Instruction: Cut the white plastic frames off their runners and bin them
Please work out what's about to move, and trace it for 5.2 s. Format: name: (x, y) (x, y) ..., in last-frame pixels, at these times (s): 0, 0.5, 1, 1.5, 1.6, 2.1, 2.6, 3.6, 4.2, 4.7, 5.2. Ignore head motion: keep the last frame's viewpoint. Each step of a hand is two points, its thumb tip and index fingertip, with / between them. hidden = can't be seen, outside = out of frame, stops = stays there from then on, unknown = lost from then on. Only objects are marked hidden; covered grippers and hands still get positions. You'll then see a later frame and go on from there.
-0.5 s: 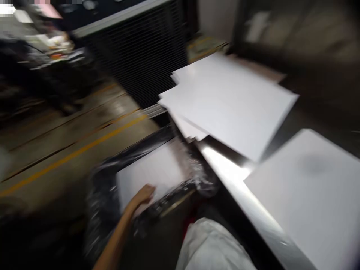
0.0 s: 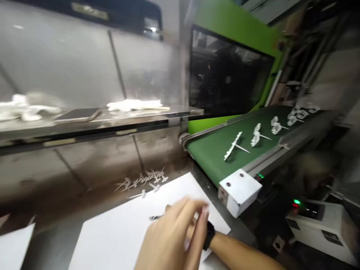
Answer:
side cutters with cream handles: hidden hidden (176, 203) (180, 198) (179, 199) (176, 206) (178, 199) (173, 235) (174, 240) (175, 243) (180, 244)
white plastic frame: (228, 154) (229, 138) (133, 244) (120, 245) (120, 244) (118, 241) (119, 243) (132, 239) (132, 248) (130, 249) (132, 253)
white plastic frame: (237, 139) (243, 120) (137, 194) (118, 203) (117, 204) (126, 194) (131, 198) (149, 199) (151, 210) (150, 214) (156, 221)
white plastic runner: (235, 146) (233, 132) (136, 212) (123, 217) (122, 218) (125, 217) (128, 217) (142, 224) (146, 231) (147, 233) (151, 237)
left hand: (227, 195)/(222, 194) (229, 139)/(225, 142) (147, 229)/(150, 222) (120, 226)/(143, 219) (119, 226)/(143, 218) (122, 225)/(147, 223) (138, 230)/(140, 234) (150, 238)/(153, 247) (152, 246)/(155, 258) (150, 246)/(153, 263) (150, 249)/(156, 257)

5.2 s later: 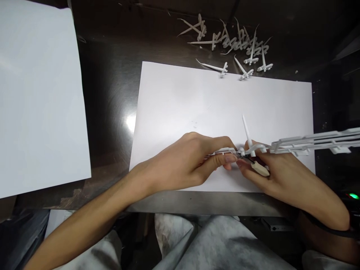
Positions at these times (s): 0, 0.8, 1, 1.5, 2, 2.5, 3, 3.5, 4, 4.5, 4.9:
side cutters with cream handles: (253, 163) (252, 164) (250, 163) (252, 162) (252, 155) (272, 130) (250, 137) (310, 150) (312, 156) (342, 83) (290, 113)
white plastic frame: (221, 153) (216, 152) (216, 152) (217, 151) (216, 146) (199, 111) (172, 93) (209, 140) (211, 143) (203, 147) (204, 141)
white plastic frame: (318, 143) (293, 122) (290, 125) (306, 132) (265, 115) (231, 100) (224, 122) hidden hidden (262, 158) (256, 132)
white plastic runner: (252, 148) (246, 144) (243, 144) (246, 146) (253, 125) (253, 125) (245, 142) (318, 187) (318, 194) (289, 95) (257, 88)
left hand: (236, 157)/(237, 168) (243, 168)/(238, 183) (238, 167)/(230, 181) (234, 159)/(231, 176) (240, 155)/(235, 170) (226, 112)/(233, 112) (195, 83)/(198, 88) (246, 159)/(238, 153) (251, 163)/(237, 170) (241, 135)/(246, 131) (233, 133)/(237, 125)
right hand: (241, 164)/(244, 163) (239, 173)/(238, 182) (235, 170)/(242, 180) (238, 167)/(241, 173) (246, 159)/(257, 168) (260, 134)/(261, 134) (240, 145)/(240, 143) (276, 167)/(266, 167) (275, 171)/(270, 172) (290, 106)/(287, 115) (260, 125)/(257, 135)

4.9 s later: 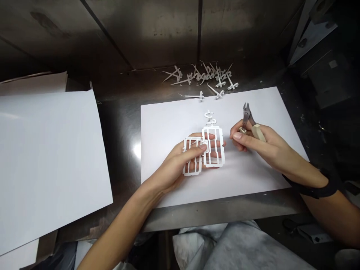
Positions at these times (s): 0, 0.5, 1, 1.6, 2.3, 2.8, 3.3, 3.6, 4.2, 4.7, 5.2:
side cutters with cream handles: (249, 121) (239, 129) (237, 132) (239, 149) (239, 152) (238, 154) (237, 156) (237, 155) (235, 155) (238, 155) (240, 156)
white plastic frame: (193, 156) (196, 154) (199, 160) (188, 149) (189, 152) (189, 153) (188, 151) (186, 151) (184, 150) (188, 152) (190, 152)
white plastic frame: (213, 146) (216, 147) (216, 152) (201, 141) (200, 145) (196, 148) (191, 151) (192, 147) (192, 145) (192, 149) (184, 155)
white plastic runner: (210, 118) (215, 123) (219, 129) (223, 127) (226, 133) (228, 138) (227, 138) (231, 140) (229, 139) (231, 136) (234, 137)
left hand: (211, 146)/(216, 138) (217, 153)/(219, 143) (216, 140)/(224, 146) (212, 149)/(211, 147) (215, 151)/(215, 151) (214, 155)/(217, 156) (214, 157)/(213, 156) (211, 155)/(212, 151) (208, 154)/(210, 150) (213, 154)/(212, 153) (214, 154)/(215, 155)
right hand: (232, 135)/(234, 143) (224, 144)/(225, 144) (222, 143)/(226, 146) (227, 156)/(235, 160) (228, 163)/(238, 168) unknown

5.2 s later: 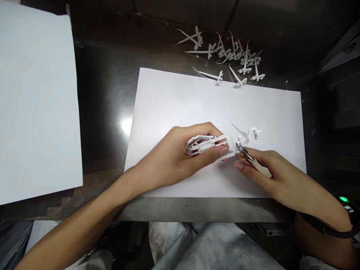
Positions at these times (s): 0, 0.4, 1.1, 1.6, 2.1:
side cutters with cream handles: (251, 159) (253, 157) (276, 147) (285, 162) (274, 125)
white plastic frame: (198, 143) (199, 142) (204, 142) (210, 151) (200, 146)
white plastic frame: (218, 147) (219, 145) (225, 149) (230, 150) (233, 153)
white plastic runner: (249, 137) (253, 135) (279, 90) stops
left hand: (232, 153)/(230, 153) (232, 150)/(228, 150) (238, 154)/(232, 146) (245, 173)/(232, 154) (194, 113)/(222, 128)
right hand: (233, 164)/(243, 174) (238, 159)/(256, 172) (243, 151)/(242, 156) (246, 155)/(254, 159) (248, 135)/(247, 143)

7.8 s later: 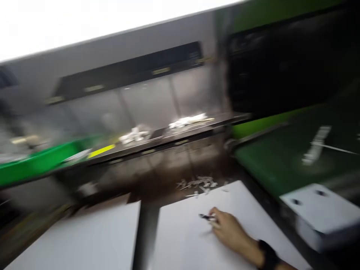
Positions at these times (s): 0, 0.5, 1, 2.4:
side cutters with cream handles: (209, 218) hidden hidden (227, 198)
pair of white plastic frames on a runner: (317, 145) (314, 135) (213, 202) (198, 208)
right hand: (212, 226)/(210, 221) (212, 215)/(214, 208) unknown

